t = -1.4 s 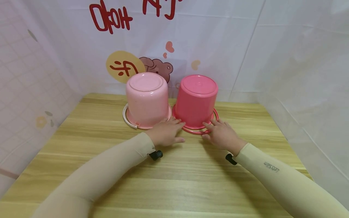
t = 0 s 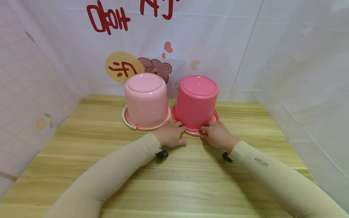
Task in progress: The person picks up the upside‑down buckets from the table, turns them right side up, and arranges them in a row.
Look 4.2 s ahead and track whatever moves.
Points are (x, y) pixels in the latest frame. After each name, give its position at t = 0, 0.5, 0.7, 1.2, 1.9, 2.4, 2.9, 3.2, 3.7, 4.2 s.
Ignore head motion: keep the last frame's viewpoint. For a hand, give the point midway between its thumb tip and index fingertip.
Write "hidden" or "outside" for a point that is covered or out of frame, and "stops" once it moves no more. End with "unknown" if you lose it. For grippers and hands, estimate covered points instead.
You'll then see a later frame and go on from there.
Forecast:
dark pink plastic bucket: (196, 103) (196, 103) (196, 104) (195, 104) (195, 101) (195, 99) (196, 96) stops
left hand: (187, 136) (187, 136) (187, 136) (187, 135) (187, 129) (186, 125) (187, 119) (187, 114) (186, 107) (186, 105)
right hand: (201, 135) (202, 137) (201, 138) (200, 138) (203, 131) (203, 127) (205, 123) (206, 119) (206, 111) (207, 108)

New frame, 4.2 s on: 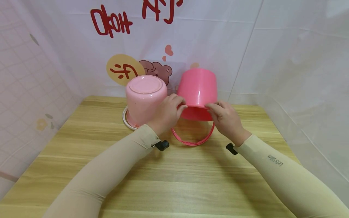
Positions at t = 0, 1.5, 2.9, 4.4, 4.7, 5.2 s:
dark pink plastic bucket: (197, 96) (196, 108) (197, 113) (200, 108) stops
left hand: (187, 106) (184, 99) (181, 94) (179, 92) (178, 90) (177, 88)
right hand: (207, 109) (213, 102) (217, 93) (223, 90) (222, 91) (222, 95)

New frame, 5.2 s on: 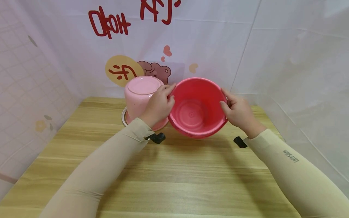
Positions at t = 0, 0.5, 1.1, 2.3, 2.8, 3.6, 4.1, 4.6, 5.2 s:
left hand: (176, 89) (178, 96) unknown
right hand: (221, 95) (221, 93) (218, 97) (209, 103) (208, 101) (208, 99) (209, 97) stops

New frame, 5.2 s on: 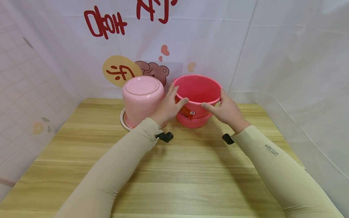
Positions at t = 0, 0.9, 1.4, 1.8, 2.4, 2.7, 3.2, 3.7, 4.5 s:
right hand: (207, 94) (209, 94) (208, 93) (209, 92) (212, 94) (197, 106) (167, 125) (160, 132) (158, 136)

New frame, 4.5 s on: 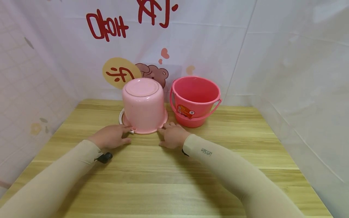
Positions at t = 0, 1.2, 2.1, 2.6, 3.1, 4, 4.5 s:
light pink plastic bucket: (144, 105) (144, 105) (144, 107) (143, 108) (141, 104) (141, 100) (141, 97)
left hand: (132, 135) (132, 136) (131, 136) (131, 137) (129, 133) (126, 125) (124, 122)
right hand: (158, 137) (156, 136) (157, 136) (156, 135) (154, 130) (156, 123) (155, 120)

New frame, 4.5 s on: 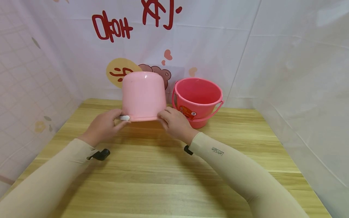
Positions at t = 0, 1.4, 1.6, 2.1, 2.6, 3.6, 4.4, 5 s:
light pink plastic bucket: (144, 97) (144, 101) (144, 102) (144, 107) (142, 118) (142, 119) (144, 117) (144, 115)
left hand: (126, 122) (126, 106) (127, 105) (127, 102) (126, 101) (126, 98) (122, 99) (120, 97)
right hand: (157, 120) (155, 112) (155, 111) (155, 108) (155, 109) (156, 104) (160, 99) (162, 96)

